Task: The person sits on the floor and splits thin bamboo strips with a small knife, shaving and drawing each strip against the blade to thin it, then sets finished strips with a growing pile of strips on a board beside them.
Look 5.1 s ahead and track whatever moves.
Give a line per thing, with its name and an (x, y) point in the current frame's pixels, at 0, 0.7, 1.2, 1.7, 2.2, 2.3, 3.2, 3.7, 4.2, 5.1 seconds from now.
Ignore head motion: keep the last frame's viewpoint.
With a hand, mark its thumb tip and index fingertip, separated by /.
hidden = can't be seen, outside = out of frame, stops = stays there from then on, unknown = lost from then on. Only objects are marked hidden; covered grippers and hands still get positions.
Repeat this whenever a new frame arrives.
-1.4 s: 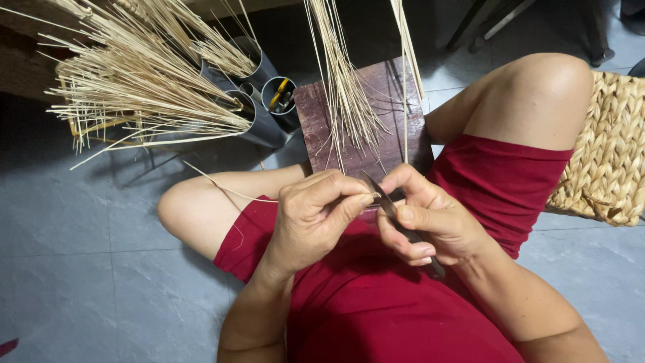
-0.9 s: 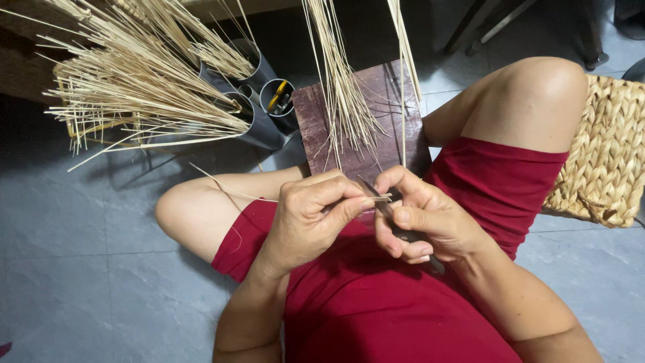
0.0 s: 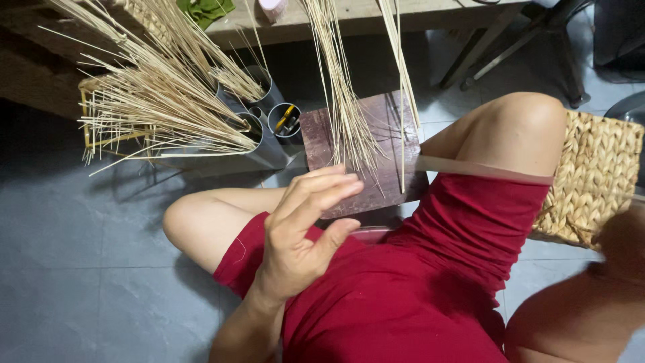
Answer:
small dark-handled knife: hidden (397, 216) (420, 163) (407, 165) (401, 167) (410, 161) (399, 166) (439, 146) (480, 129) (426, 115)
long thin bamboo strip: (504, 173) (395, 121) (413, 146) (397, 161) (390, 161) (392, 165) (371, 180) (369, 205) (319, 212) (334, 163)
left hand: (364, 225)/(361, 193) (387, 227)/(390, 236) (349, 271)/(339, 280) (364, 234)/(374, 216) (370, 203)/(374, 225) (363, 217)/(367, 239) (369, 194)/(378, 202) (347, 236)/(356, 248) (310, 239)/(322, 245) (330, 174)/(338, 168)
right hand: (607, 250)/(606, 214) (400, 226)/(404, 194) (423, 166)/(416, 139) (404, 172)/(403, 145) (399, 175)/(392, 152) (406, 165)/(402, 145) (389, 176)/(385, 156) (434, 136)/(433, 127) (478, 102)/(475, 89) (414, 116)/(412, 116)

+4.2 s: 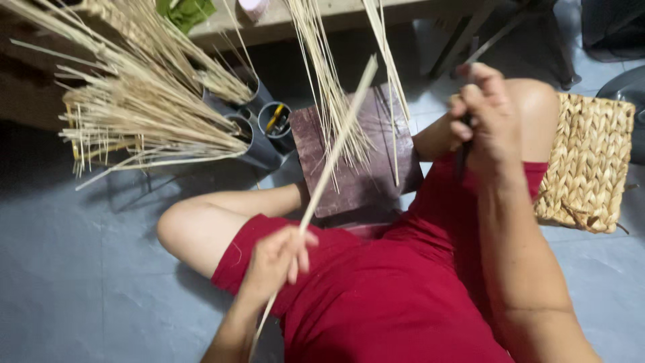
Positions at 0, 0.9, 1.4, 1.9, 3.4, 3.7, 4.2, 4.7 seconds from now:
small dark-handled knife: (467, 116) (412, 105) hidden hidden (393, 155) (388, 162) stops
long thin bamboo strip: (310, 210) (323, 159) (292, 163) (314, 135) (362, 113) (363, 115) (364, 112) (363, 106)
left hand: (302, 238)/(316, 244) (320, 171)/(328, 164) (296, 167)/(302, 156) (312, 159)/(316, 150) (350, 137)/(355, 111) (356, 141)/(359, 116) (357, 140)/(359, 114) (355, 135)/(360, 109)
right hand: (463, 88)/(459, 74) (400, 106)/(398, 106) unknown

